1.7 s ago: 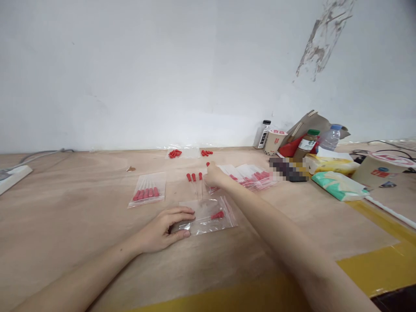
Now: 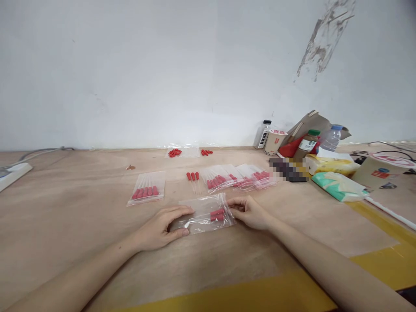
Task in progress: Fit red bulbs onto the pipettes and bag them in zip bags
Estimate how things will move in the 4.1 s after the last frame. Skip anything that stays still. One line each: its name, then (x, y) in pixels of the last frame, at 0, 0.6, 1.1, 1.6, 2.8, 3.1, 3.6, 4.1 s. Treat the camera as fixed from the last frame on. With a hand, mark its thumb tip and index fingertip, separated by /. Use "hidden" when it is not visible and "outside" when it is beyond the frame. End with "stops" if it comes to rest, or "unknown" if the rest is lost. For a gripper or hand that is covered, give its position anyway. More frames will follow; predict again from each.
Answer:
pipette with red bulb: (198, 181) (198, 181) (205, 172) (240, 192) (210, 210) (208, 210) hidden hidden
pipette with red bulb: (194, 182) (194, 182) (194, 182) (194, 182) (194, 182) (194, 182) (194, 182) (204, 173)
left hand: (187, 231)/(196, 212) (187, 230)/(199, 220) (187, 230)/(198, 220) (187, 229)/(198, 217) (187, 229)/(196, 211) stops
right hand: (226, 212)/(224, 212) (207, 182)/(205, 180) (205, 171)/(206, 163) (239, 187)/(248, 179) (226, 213)/(227, 208) (227, 211)/(226, 207) (202, 184)/(203, 181) (207, 168)/(205, 160)

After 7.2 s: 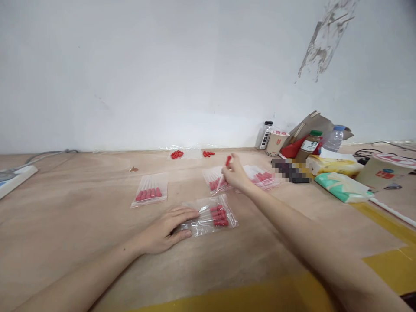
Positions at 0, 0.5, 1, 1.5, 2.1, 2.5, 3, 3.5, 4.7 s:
pipette with red bulb: (224, 172) (240, 189) (222, 199) (219, 202) (214, 205) (209, 208) hidden hidden hidden
right hand: (221, 170)/(223, 158) (240, 184)/(248, 180) (231, 197)/(229, 191) (225, 202)/(224, 199) (222, 199)/(225, 201) (223, 196)/(227, 198) (222, 202)/(225, 207) (222, 200)/(225, 203) (226, 220)/(217, 211)

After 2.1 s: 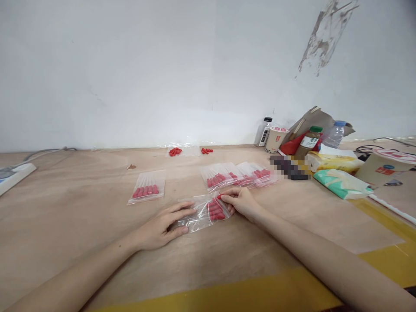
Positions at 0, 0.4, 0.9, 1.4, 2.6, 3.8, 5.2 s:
clear zip bag of pipettes: (205, 212) (206, 212) (205, 212) (205, 211) (201, 207) (188, 180) (187, 180)
left hand: (186, 228)/(198, 210) (187, 228)/(199, 211) (187, 227)/(199, 211) (186, 227)/(198, 212) (190, 222)/(200, 210) (179, 195)/(182, 192) (175, 194)/(181, 194)
right hand: (220, 196)/(222, 198) (220, 193)/(224, 195) (219, 199)/(223, 204) (218, 197)/(222, 200) (223, 217)/(214, 207) (204, 185)/(206, 190) (183, 190)/(186, 193)

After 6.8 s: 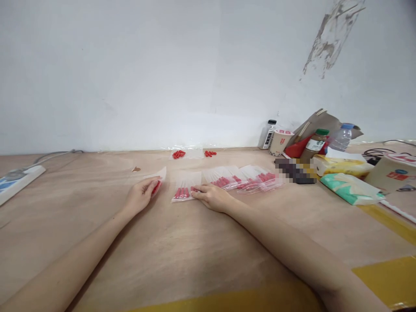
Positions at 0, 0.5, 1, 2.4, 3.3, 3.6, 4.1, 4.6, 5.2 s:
clear zip bag of pipettes: (186, 187) (179, 187) (162, 189) (162, 189) (162, 189) (162, 189) hidden hidden hidden
clear zip bag of pipettes: (150, 182) (170, 184) (189, 184) (193, 184) (192, 183) (184, 179) (166, 186) (157, 183) (151, 187)
clear zip bag of pipettes: (223, 178) (223, 178) (223, 178) (223, 178) (223, 178) (223, 177) (222, 180) (204, 185) (202, 183)
left hand: (158, 182)/(162, 180) (179, 182)/(183, 180) (194, 205)/(199, 189) (182, 197)/(185, 198) (186, 196)/(189, 185) (168, 189)/(180, 177) (163, 201)/(171, 188) (173, 200)/(176, 189) (191, 195)/(194, 197)
right hand: (198, 196)/(190, 194) (184, 194)/(184, 186) (207, 192)/(208, 196) (188, 193)/(191, 196) (203, 193)/(210, 194) (213, 198)/(212, 187) (224, 189)/(216, 188) (208, 193)/(200, 188) (218, 188)/(215, 191)

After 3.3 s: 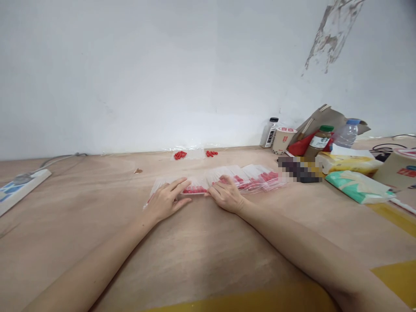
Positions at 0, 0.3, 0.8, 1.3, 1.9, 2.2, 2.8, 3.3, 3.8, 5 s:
clear zip bag of pipettes: (194, 184) (186, 179) (167, 187) (158, 184) (153, 188) (153, 188) (153, 188) (153, 188) (153, 188) hidden
clear zip bag of pipettes: (226, 176) (224, 177) (224, 180) (206, 185) (204, 183) (203, 184) (202, 184) (202, 185) (199, 188) (157, 185)
clear zip bag of pipettes: hidden hidden hidden (230, 175) (230, 175) (230, 175) (230, 175) (230, 175) (231, 177) (208, 184)
left hand: (188, 197)/(191, 186) (170, 189)/(182, 178) (166, 201)/(173, 188) (175, 200)/(178, 189) (193, 196)/(196, 197) (194, 195)/(194, 198) (193, 195)/(191, 198) (191, 196)/(189, 200) (188, 192)/(199, 186) (203, 198)/(208, 194)
right hand: (205, 193)/(212, 194) (215, 198)/(214, 187) (226, 189)/(218, 188) (210, 193)/(202, 188) (220, 188)/(217, 191) (210, 193)/(210, 194) (202, 192)/(203, 196) (218, 188)/(221, 191) (220, 201)/(220, 188) (215, 195)/(208, 190)

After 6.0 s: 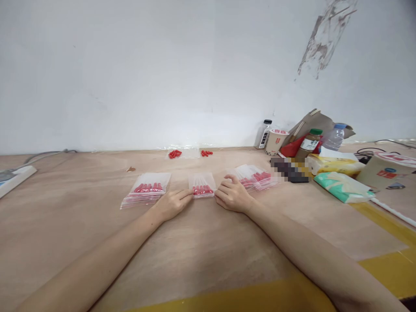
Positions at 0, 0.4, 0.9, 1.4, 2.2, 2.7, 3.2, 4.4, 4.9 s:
clear zip bag of pipettes: (202, 185) (202, 184) (200, 185) (199, 186) (162, 182) stops
clear zip bag of pipettes: (244, 177) (244, 177) (244, 177) (244, 177) (230, 182) (206, 182) (207, 182) (202, 184) (202, 186)
left hand: (191, 198)/(195, 198) (192, 199)/(195, 200) (189, 195)/(190, 199) (193, 192)/(200, 189) (162, 192)/(170, 186) (197, 199)/(203, 193) (198, 195)/(203, 189) (189, 197)/(194, 195) (191, 194)/(192, 198)
right hand: (216, 193)/(218, 197) (198, 195)/(200, 199) (218, 189)/(218, 193) (216, 199)/(214, 194) (230, 188)/(218, 186) (225, 194)/(214, 185) (218, 193)/(213, 191) (199, 194)/(200, 197) (212, 193)/(212, 197)

